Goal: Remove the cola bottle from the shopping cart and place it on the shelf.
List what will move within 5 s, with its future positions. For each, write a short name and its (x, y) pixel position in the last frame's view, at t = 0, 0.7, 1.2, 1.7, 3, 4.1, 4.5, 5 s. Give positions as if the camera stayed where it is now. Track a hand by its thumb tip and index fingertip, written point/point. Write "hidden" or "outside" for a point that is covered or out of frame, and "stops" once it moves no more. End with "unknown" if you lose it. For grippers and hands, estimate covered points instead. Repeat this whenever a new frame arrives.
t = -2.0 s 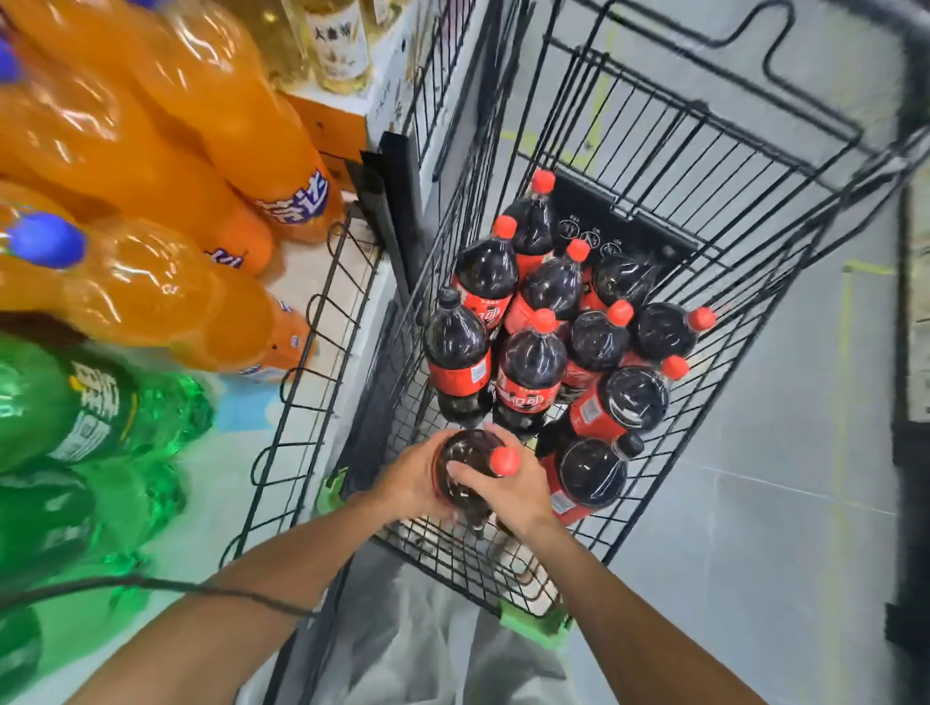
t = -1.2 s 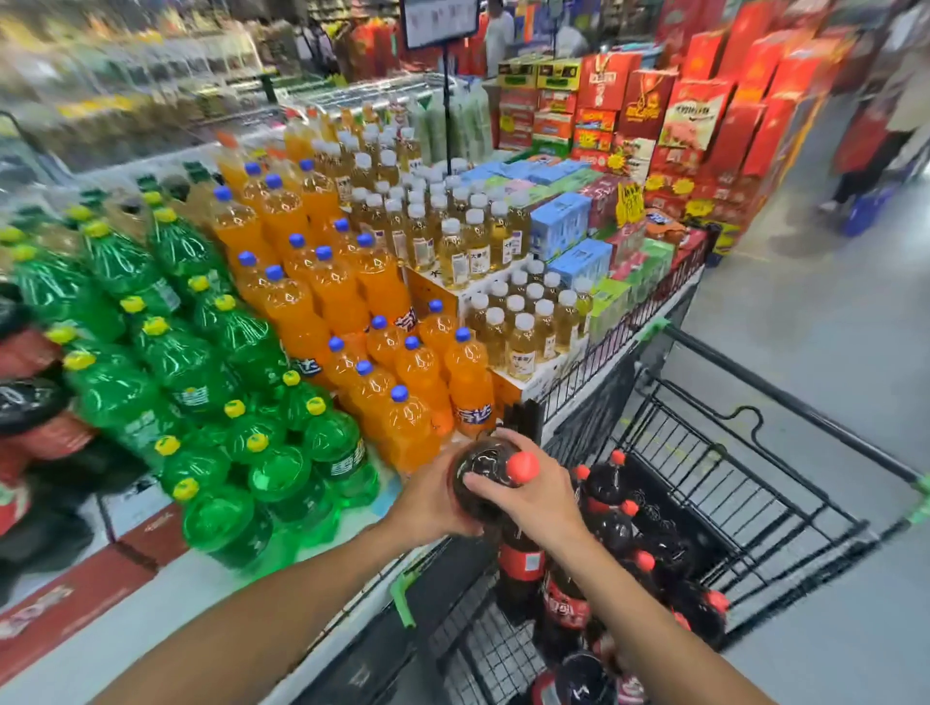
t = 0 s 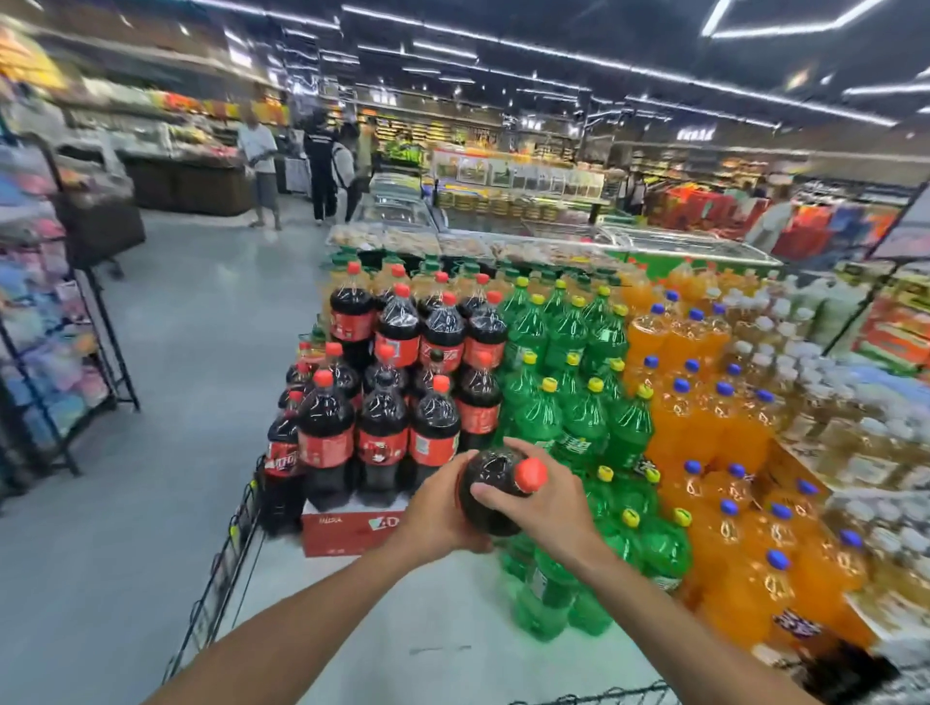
large cola bottle with red cap: (494, 491) (488, 473) (481, 466) (479, 446) (480, 441) stops
left hand: (501, 548)/(490, 461) (486, 448)/(492, 462) (473, 453)/(482, 456) (484, 474)/(479, 459) (468, 485)/(468, 465) (544, 488)/(560, 444) (827, 684)/(830, 612) outside
right hand: (472, 496)/(498, 444) (484, 457)/(501, 423) (472, 440)/(490, 413) (470, 414)/(489, 397) (473, 409)/(496, 378) (595, 493)/(620, 453) outside outside

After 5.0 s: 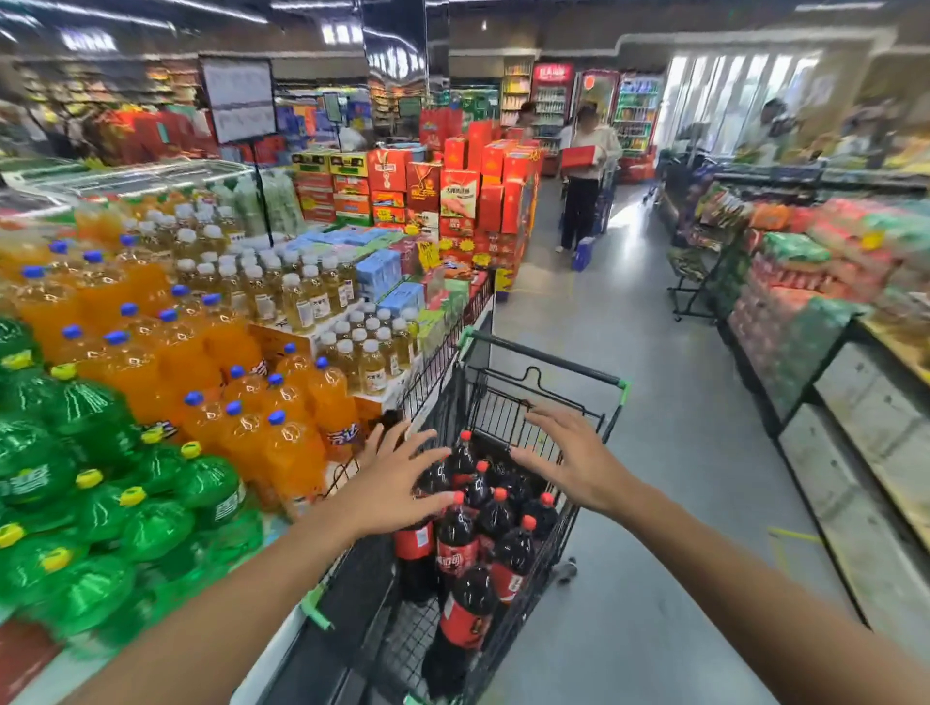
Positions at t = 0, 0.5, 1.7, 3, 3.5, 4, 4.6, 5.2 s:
large cola bottle with black cap: (416, 541) (416, 541) (413, 539) (416, 544) (369, 499) (250, 482) outside outside
left hand: (457, 494)/(451, 446) (426, 473)/(418, 439) (412, 537)/(393, 532) (426, 541)/(402, 525) (368, 533)/(347, 495) (268, 533)/(229, 464) outside outside
right hand: (516, 449)/(522, 413) (478, 438)/(489, 413) (396, 490)/(402, 481) (397, 509)/(397, 498) (347, 470)/(351, 455) (214, 464)/(221, 434) outside unknown

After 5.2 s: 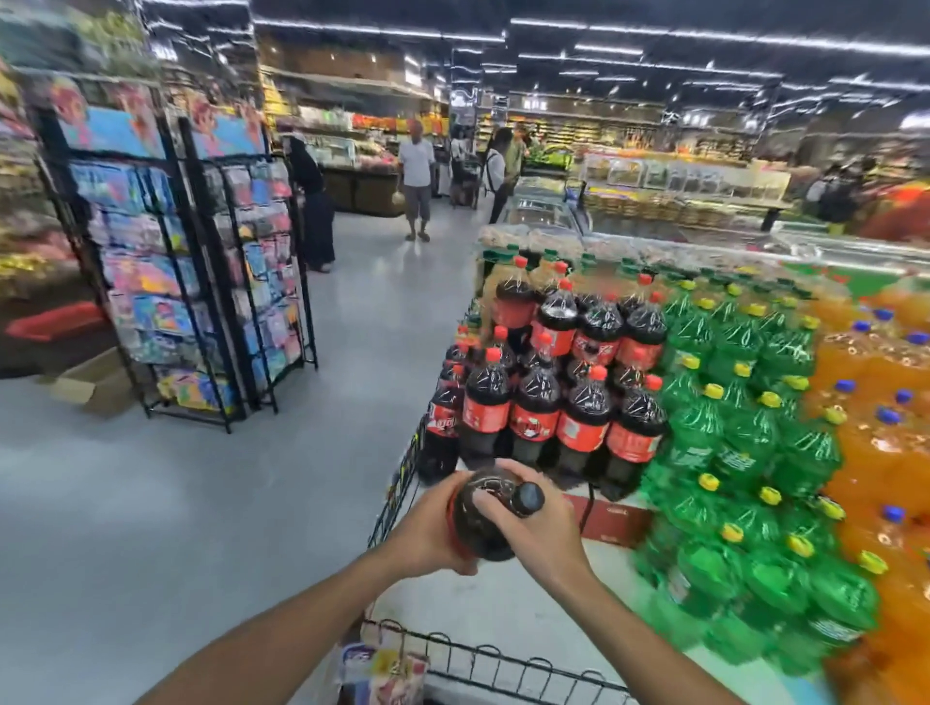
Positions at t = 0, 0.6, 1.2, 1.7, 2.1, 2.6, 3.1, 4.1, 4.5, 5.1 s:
large cola bottle with black cap: (487, 515) (453, 506) (435, 499) (432, 488) stops
left hand: (473, 573)/(482, 485) (461, 522)/(437, 502) (432, 485)/(437, 491) (440, 508)/(429, 475) (438, 514)/(424, 484) (444, 495)/(430, 469) (457, 418)/(458, 383) outside outside outside
right hand: (475, 503)/(492, 470) (446, 473)/(460, 457) (425, 464)/(439, 451) (417, 449)/(436, 442) (417, 459)/(435, 451) (424, 470)/(454, 446) (485, 451)/(497, 424) outside outside outside

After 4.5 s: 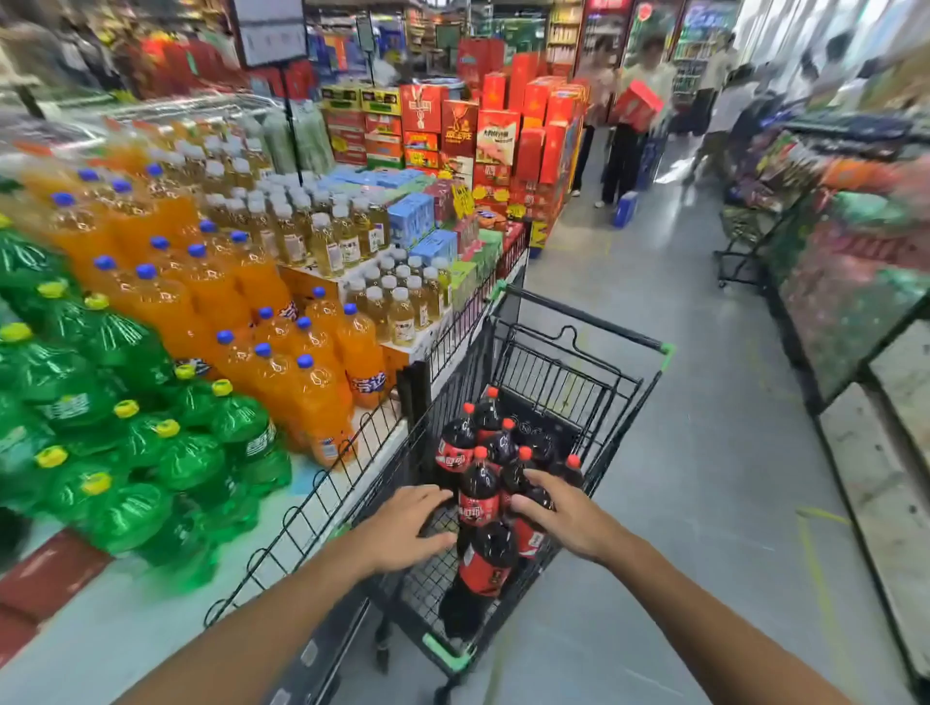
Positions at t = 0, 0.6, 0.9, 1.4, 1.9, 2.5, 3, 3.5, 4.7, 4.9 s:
large cola bottle with black cap: (484, 570) (475, 560) (479, 568) (478, 576) (488, 580) (443, 452) (352, 403) (13, 591) outside outside
left hand: (465, 534)/(450, 487) (445, 550)/(457, 506) (451, 558)/(452, 519) (465, 576)/(458, 529) (483, 589)/(477, 544) (445, 482)/(436, 435) (370, 434)/(343, 377) (22, 676)/outside outside outside
right hand: (513, 498)/(524, 470) (487, 521)/(510, 513) (487, 510)/(508, 510) (478, 523)/(494, 522) (472, 544)/(487, 530) (432, 422)/(442, 405) (332, 390)/(342, 360) outside outside outside

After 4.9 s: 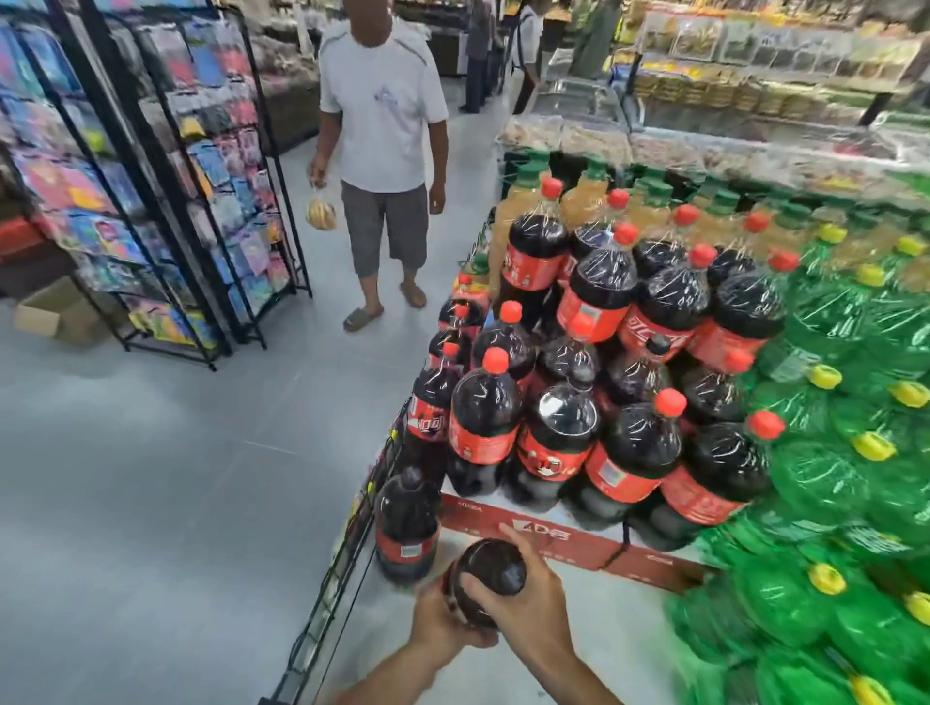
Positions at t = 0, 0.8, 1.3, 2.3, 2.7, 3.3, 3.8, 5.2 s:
large cola bottle with black cap: (487, 583) (471, 538) (466, 534) (475, 533) stops
left hand: (504, 600)/(482, 586) (484, 595)/(474, 556) (497, 583)/(475, 551) outside/(641, 640) outside unknown
right hand: (459, 588)/(494, 529) (453, 534)/(480, 505) (443, 529)/(483, 489) outside outside unknown

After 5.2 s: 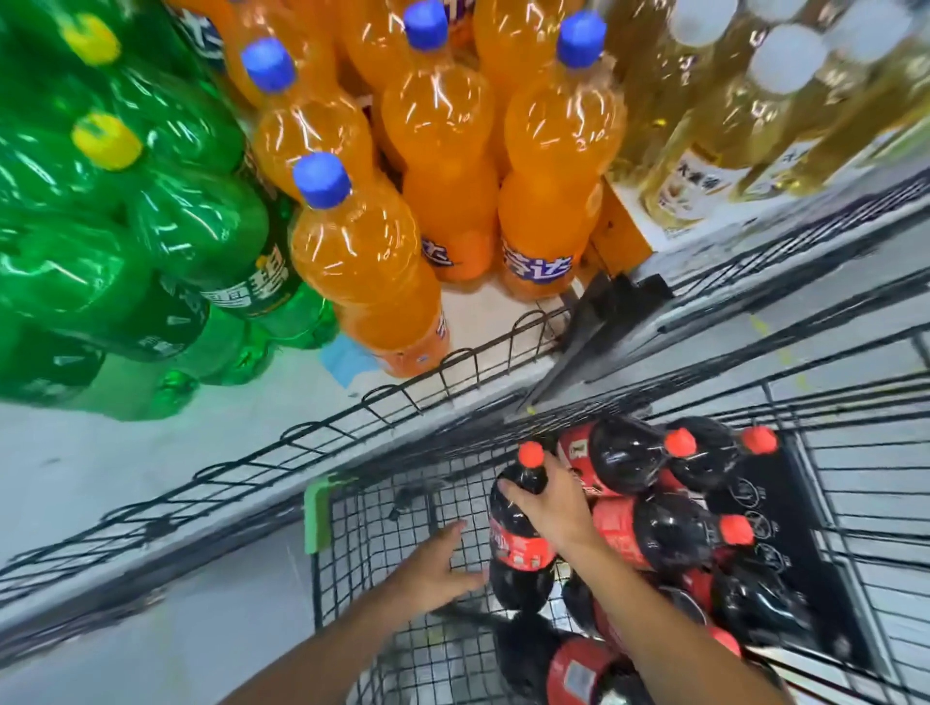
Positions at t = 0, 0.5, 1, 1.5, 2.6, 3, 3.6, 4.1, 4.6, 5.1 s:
large cola bottle with red cap: (522, 531) (548, 546) (550, 575) outside hidden hidden hidden outside outside outside
left hand: (491, 578)/(463, 519) (542, 617)/(536, 529) (539, 627)/(532, 528) outside/(410, 534) unknown
right hand: (501, 488)/(517, 471) (534, 524)/(548, 495) (542, 561)/(559, 524) outside/(402, 626) unknown

